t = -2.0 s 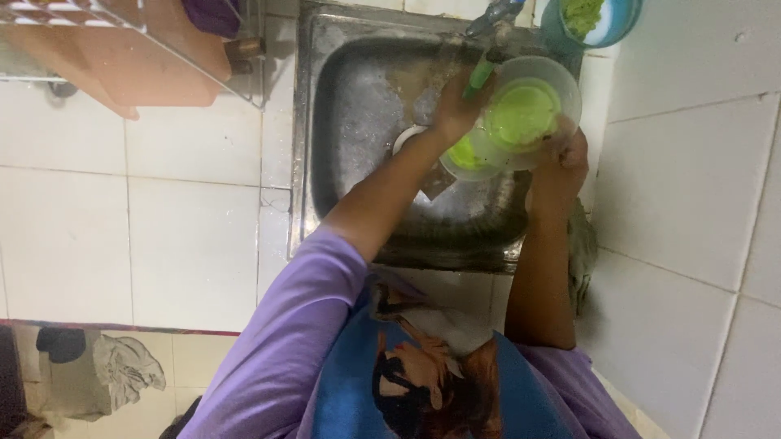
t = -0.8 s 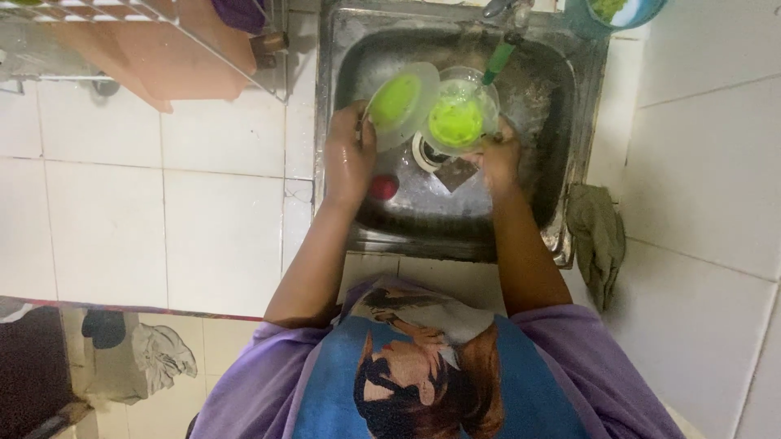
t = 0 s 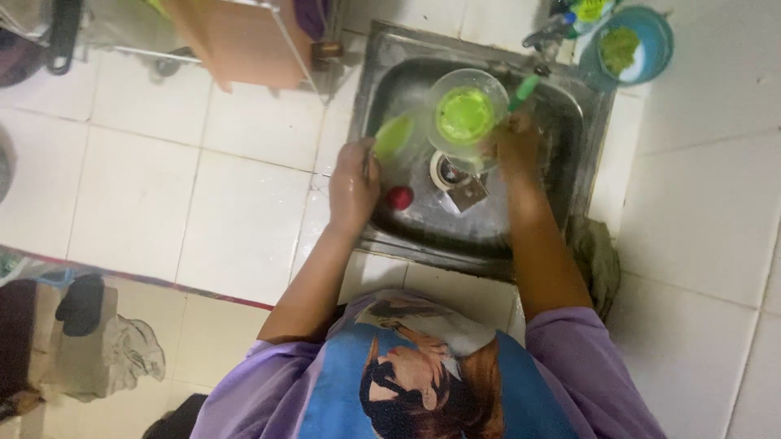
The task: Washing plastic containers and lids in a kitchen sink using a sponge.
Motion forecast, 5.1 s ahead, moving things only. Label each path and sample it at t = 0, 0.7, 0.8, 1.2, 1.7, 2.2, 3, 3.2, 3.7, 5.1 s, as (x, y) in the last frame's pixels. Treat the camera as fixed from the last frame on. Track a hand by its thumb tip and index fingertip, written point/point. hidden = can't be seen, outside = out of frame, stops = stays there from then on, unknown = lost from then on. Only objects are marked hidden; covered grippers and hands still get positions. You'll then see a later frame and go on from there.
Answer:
clear plastic bowl with green base: (394, 137) (421, 148) (423, 148) (442, 145) (227, 132) (0, 62) (36, 31) (62, 53) (126, 43) (124, 47)
clear plastic bowl with green base: (467, 111) (478, 125) (481, 119) (495, 125) (491, 114) (491, 119) (496, 117) (497, 118) (504, 114) (515, 119)
left hand: (371, 156)/(369, 139) (392, 152)/(401, 140) (396, 152)/(403, 139) (407, 148)/(412, 133) (205, 159)/(193, 140) (1, 92)/outside outside (27, 65)/outside (139, 103)/(118, 71) (215, 136)/(218, 109)
right hand: (497, 127)/(504, 116) (517, 116)/(510, 104) (522, 116)/(513, 105) (524, 118)/(517, 114) (528, 114)/(526, 113) (531, 120)/(531, 117) (538, 117)/(539, 110) (541, 114)/(542, 107) (542, 116)/(544, 107) (549, 127)/(552, 116)

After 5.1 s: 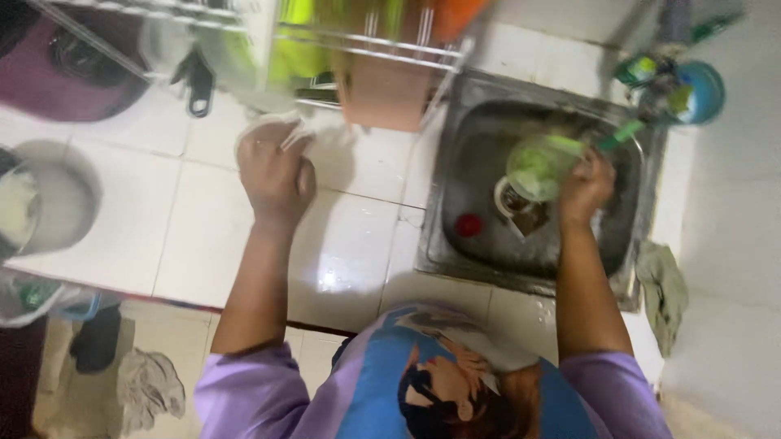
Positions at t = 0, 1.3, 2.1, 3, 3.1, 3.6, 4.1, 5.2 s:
clear plastic bowl with green base: (555, 152) (547, 155) (549, 160) (542, 168) (543, 175) (533, 181) (499, 204) (178, 88)
left hand: (299, 158)/(308, 135) (528, 184)/(538, 173) (518, 147)/(513, 143) (506, 162)/(501, 158) (504, 173)/(495, 165) (528, 204)/(527, 160) (499, 188)/(480, 192) (195, 90)/(207, 76)
right hand: (584, 161)/(587, 151) (540, 154)/(552, 127) (530, 179)/(526, 172) (569, 189)/(577, 174) (573, 190)/(575, 177) (539, 201)/(537, 193) (546, 203)/(539, 202) (396, 221)/(391, 203)

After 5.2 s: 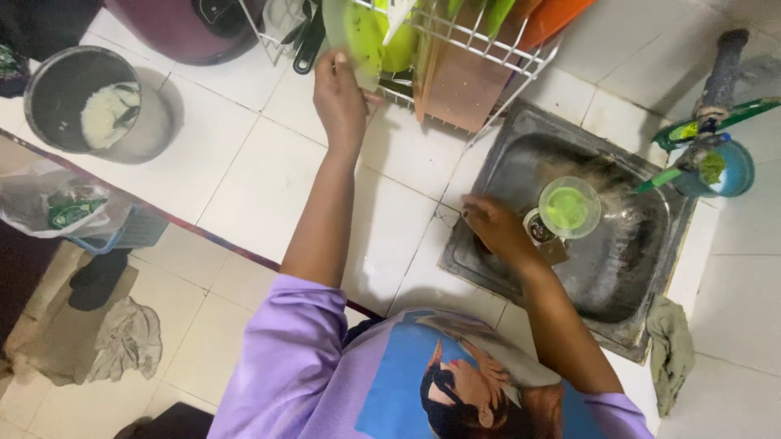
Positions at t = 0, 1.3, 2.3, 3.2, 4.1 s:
clear plastic bowl with green base: (356, 43) (375, 70) stops
clear plastic bowl with green base: (569, 207) (575, 213) (608, 182) (615, 201) (610, 198)
left hand: (341, 55)/(348, 47) (524, 208)/(528, 201) (579, 184)/(587, 173) (578, 216)/(589, 207) (606, 230)/(588, 186)
right hand: (468, 217)/(464, 201) (589, 233)/(596, 233) (584, 227)/(594, 200) (614, 192)/(606, 191) (653, 223)/(634, 216)

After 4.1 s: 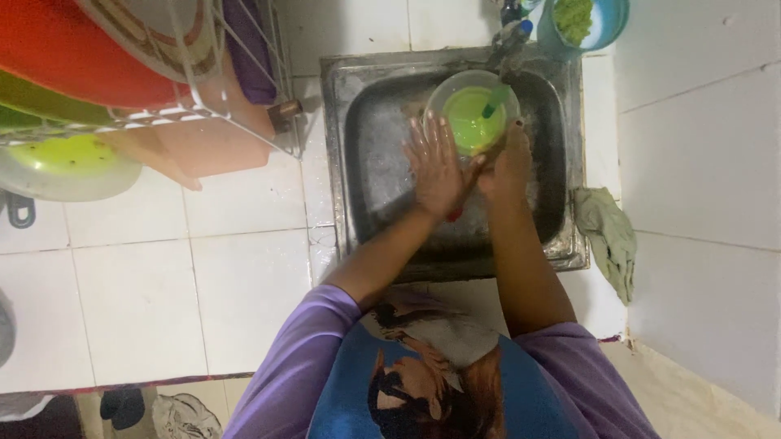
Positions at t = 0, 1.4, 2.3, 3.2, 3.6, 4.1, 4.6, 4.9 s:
clear plastic bowl with green base: (473, 115) (448, 134) (455, 153) (465, 147) (428, 139) (405, 172) (420, 188) (425, 199)
left hand: (480, 155)/(442, 118) (412, 127)/(422, 128) (428, 142)/(440, 138) (429, 152)/(428, 139) (401, 162)/(401, 127) (383, 203)/(391, 171) (389, 211)/(402, 188) (391, 216)/(408, 197)
right hand: (520, 125)/(504, 122) (472, 141)/(491, 114) (454, 155)/(453, 145) (504, 167)/(499, 161) (477, 150)/(473, 152) (476, 179)/(476, 179) (445, 225)/(451, 200) (460, 176)/(437, 184)

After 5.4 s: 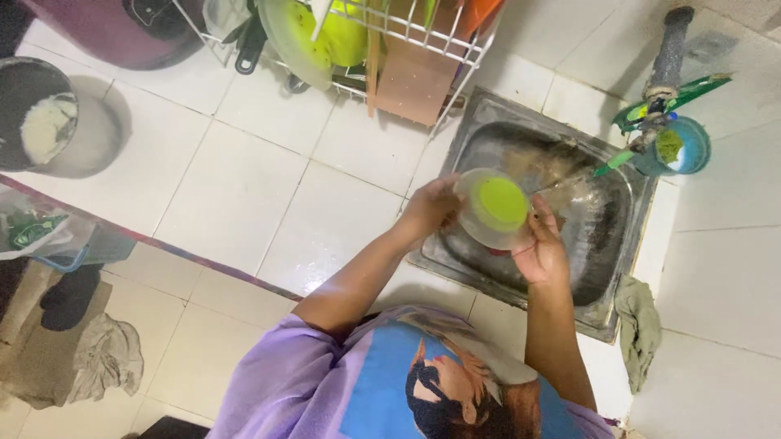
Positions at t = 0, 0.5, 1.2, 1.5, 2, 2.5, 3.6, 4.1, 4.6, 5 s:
clear plastic bowl with green base: (494, 207) (359, 119) (288, 50) (292, 60) (297, 44) (349, 77) stops
small red plastic cup: (498, 250) (498, 250) (498, 250) (498, 250) (498, 250) (498, 250) (544, 250) (548, 218) (538, 203) (504, 218)
left hand: (462, 199)/(466, 179) (334, 141)/(322, 97) (262, 74)/(224, 28) (262, 83)/(230, 48) (285, 73)/(260, 45) (319, 89)/(284, 53) (534, 272)/(537, 229) (549, 235)/(547, 202) (532, 220)/(534, 187) (506, 207)/(497, 224)
right hand: (535, 215)/(535, 198) (531, 224)/(523, 218) (526, 244)/(521, 238) (518, 240)/(513, 235) (515, 243)/(509, 238) (521, 269)/(526, 255) (558, 254)/(529, 245) (559, 224)/(543, 221) (549, 218)/(539, 219) (553, 217)/(541, 216)

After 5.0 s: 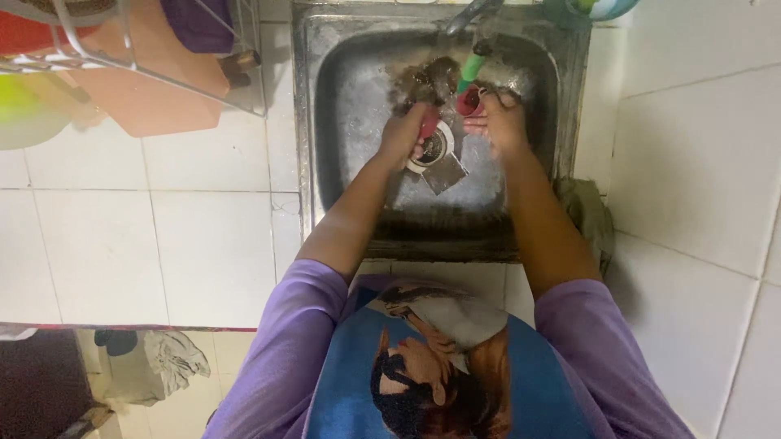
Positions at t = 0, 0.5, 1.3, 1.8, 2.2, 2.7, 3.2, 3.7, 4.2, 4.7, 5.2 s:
small red plastic cup: (426, 119) (404, 107) (433, 102) (437, 103) (447, 105) (479, 93) (508, 107) stops
small red plastic cup: (470, 101) (446, 110) (460, 109) (391, 106) (396, 107) (411, 109) (435, 114) (438, 115) (392, 101) stops
small red plastic cup: hidden hidden hidden hidden hidden hidden hidden hidden (439, 115) (440, 99) (443, 97)
left hand: (425, 105)/(426, 127) (417, 121)/(392, 92) (433, 129)/(427, 85) (443, 128)/(426, 86) (406, 130)/(382, 84) (414, 132)/(399, 93) (438, 134)/(423, 95) (436, 109)/(426, 95) (400, 107)/(386, 91) (399, 113)/(382, 87) (400, 119)/(386, 86)
right hand: (484, 92)/(473, 93) (462, 101)/(443, 116) (472, 98)/(464, 100) (458, 109)/(451, 98) (458, 107)/(458, 93) (468, 104)/(477, 79) (501, 111)/(508, 100) (455, 114)/(458, 108) (451, 114)/(452, 111) (451, 107)/(459, 99) (457, 101)/(465, 92)

